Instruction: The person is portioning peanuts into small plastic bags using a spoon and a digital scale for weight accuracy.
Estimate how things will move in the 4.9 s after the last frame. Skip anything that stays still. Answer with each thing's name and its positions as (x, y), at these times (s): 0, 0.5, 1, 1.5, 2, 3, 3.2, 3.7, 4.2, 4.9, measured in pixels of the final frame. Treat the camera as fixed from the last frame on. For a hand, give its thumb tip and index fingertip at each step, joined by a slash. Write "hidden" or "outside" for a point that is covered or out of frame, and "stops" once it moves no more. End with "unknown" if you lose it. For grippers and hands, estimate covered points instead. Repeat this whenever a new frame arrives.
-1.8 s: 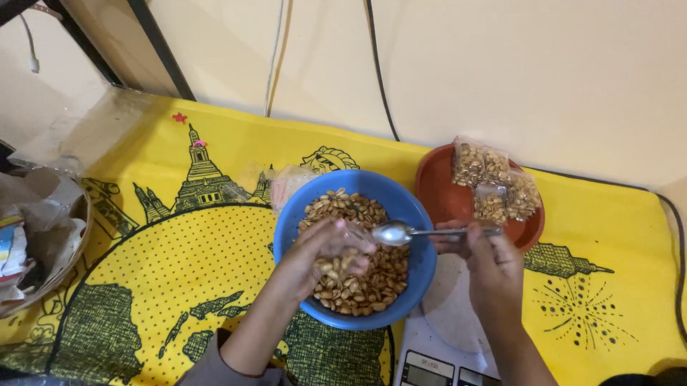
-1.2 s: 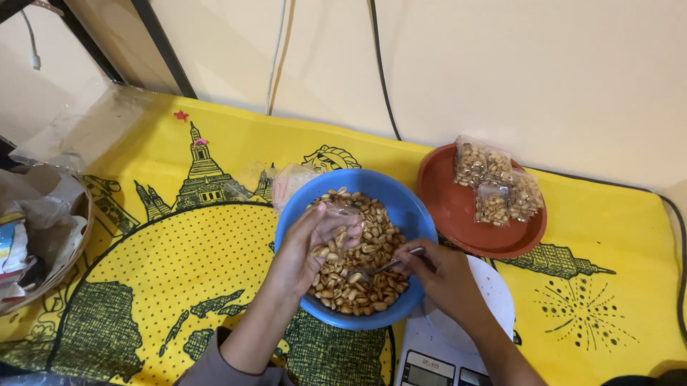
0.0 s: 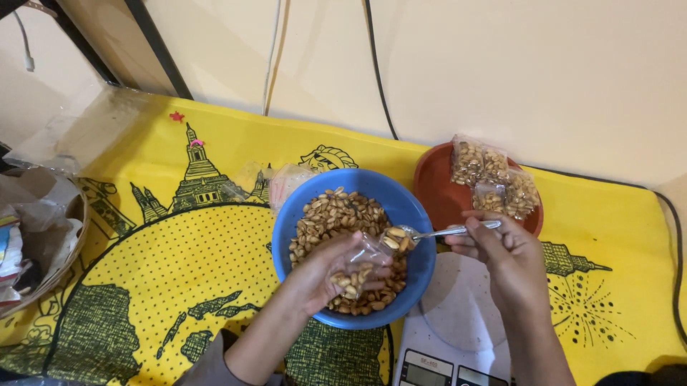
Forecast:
metal spoon: (432, 234) (407, 249) (413, 245) (414, 246) (415, 232) (372, 277) (370, 277) (412, 255) (418, 235) (416, 242)
small clear plastic bag of peanuts: (357, 268) (359, 272) (359, 271) (359, 271) (341, 253) (337, 247) (337, 249) (344, 251) (355, 266) (353, 266)
left hand: (365, 236)/(380, 244) (368, 238)/(383, 252) (368, 240)/(382, 250) (367, 240)/(378, 250) (333, 211)/(359, 226) (329, 215)/(351, 220) (328, 215)/(349, 219) (342, 221)/(360, 227) (357, 233)/(366, 243) (361, 233)/(371, 248)
right hand: (471, 222)/(464, 216) (432, 244)/(426, 233) (453, 240)/(440, 238) (449, 242)/(437, 239) (460, 227)/(446, 228) (395, 260)/(382, 262) (397, 257)/(384, 262) (450, 237)/(434, 244) (461, 228)/(445, 228) (461, 247)/(447, 239)

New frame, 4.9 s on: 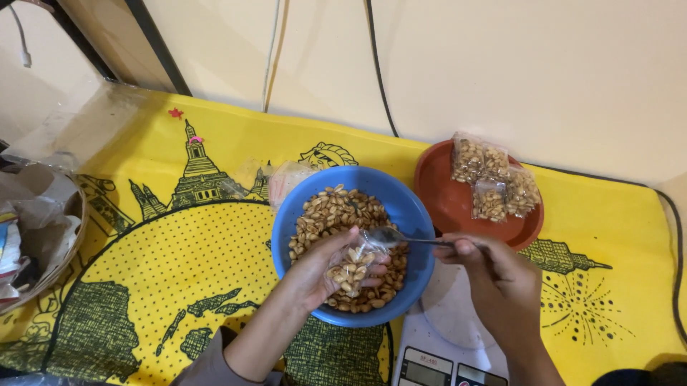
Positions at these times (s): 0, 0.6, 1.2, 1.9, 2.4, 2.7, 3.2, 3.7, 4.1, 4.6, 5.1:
metal spoon: (416, 240) (414, 239) (375, 262) (364, 277) (362, 280) (386, 271) (424, 235) (416, 241) (416, 238) (406, 249) (407, 246)
small clear plastic bag of peanuts: (353, 265) (339, 246) (335, 240) (335, 240) (335, 239) (331, 238) (352, 264) stops
left hand: (361, 232)/(371, 246) (329, 214)/(346, 230) (325, 210)/(344, 218) (325, 210)/(345, 217) (324, 210)/(342, 218) (318, 208)/(342, 212) (359, 230)/(368, 238) (357, 229)/(370, 238) (360, 232)/(372, 240) (364, 237)/(371, 239) (360, 228)/(375, 237)
right hand: (462, 245)/(448, 238) (442, 229)/(435, 227) (401, 250)/(391, 251) (395, 279)/(375, 274) (391, 274)/(380, 275) (415, 261)/(405, 265) (463, 239)/(451, 231) (447, 249)/(433, 239) (453, 244)/(440, 237) (444, 252)/(430, 245) (452, 261)/(430, 244)

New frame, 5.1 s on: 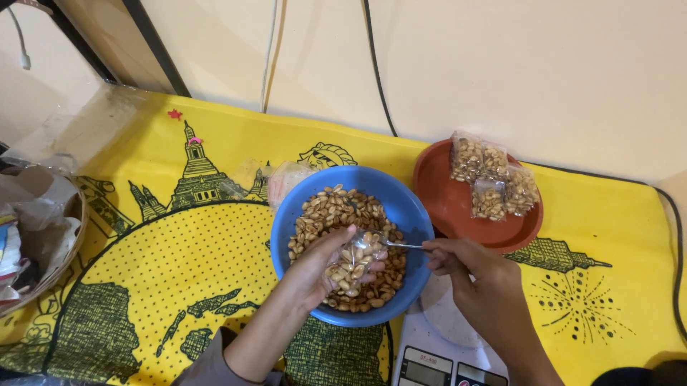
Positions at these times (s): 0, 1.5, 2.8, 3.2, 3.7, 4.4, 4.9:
metal spoon: (406, 246) (408, 246) (420, 231) (513, 224) (539, 271) (590, 304) (582, 303)
small clear plastic bag of peanuts: (353, 265) (352, 265) (353, 266) (380, 283) (483, 310) (486, 298) (487, 299)
left hand: (359, 229)/(374, 237) (371, 253)/(371, 241) (366, 244)/(369, 244) (400, 284)/(406, 278) (485, 315)/(498, 296) (469, 319)/(484, 297) (465, 315)/(479, 300)
right hand: (451, 261)/(429, 244) (458, 267)/(434, 248) (457, 239)/(443, 231) (560, 244)/(553, 235) (570, 297)/(569, 281) (629, 303)/(619, 310) (638, 305)/(618, 309)

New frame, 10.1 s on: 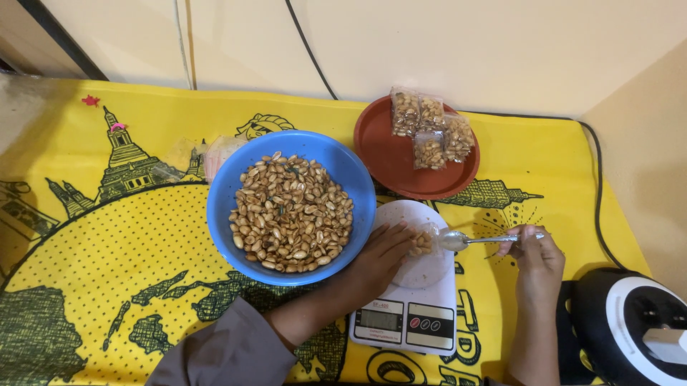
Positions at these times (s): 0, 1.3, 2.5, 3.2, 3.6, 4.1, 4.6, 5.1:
metal spoon: (487, 239) (469, 240) (493, 229) (473, 230) (493, 254) (489, 255) (467, 257) (463, 255)
right hand: (529, 229)/(509, 233) (502, 233)/(485, 235) (531, 223)/(516, 226) (517, 239)/(499, 235) (538, 258)/(516, 260) (532, 259)/(511, 257) (499, 260)/(481, 257) (495, 257)/(478, 255)

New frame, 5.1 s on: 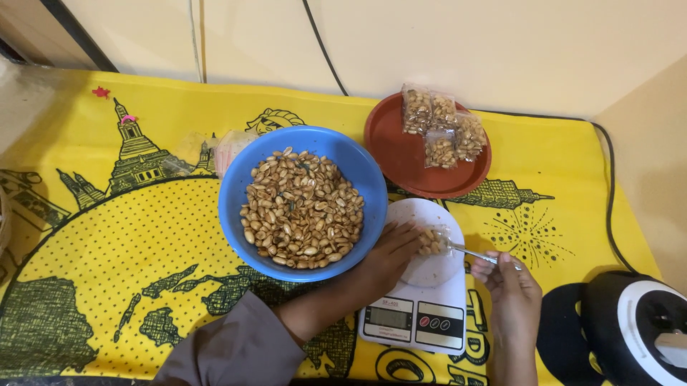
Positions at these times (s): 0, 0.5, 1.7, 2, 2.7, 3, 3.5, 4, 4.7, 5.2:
metal spoon: (472, 253) (472, 251) (505, 260) (501, 251) (486, 233) (496, 256) (488, 268) (499, 256) (515, 263) (503, 266)
left hand: (408, 257)/(424, 240) (412, 256)/(425, 240) (412, 253)/(425, 237) (413, 253)/(424, 236) (416, 262)/(427, 238) (424, 268)/(435, 245) (424, 268)/(436, 246) (421, 265)/(432, 241) stops
right hand: (505, 256)/(487, 253) (506, 257)/(491, 253) (544, 272)/(529, 267) (546, 264)/(527, 261) (517, 260)/(507, 246) (525, 278)/(516, 265) (526, 279)/(509, 274) (536, 276)/(524, 270) (554, 278)/(539, 271) (544, 277)/(528, 272)

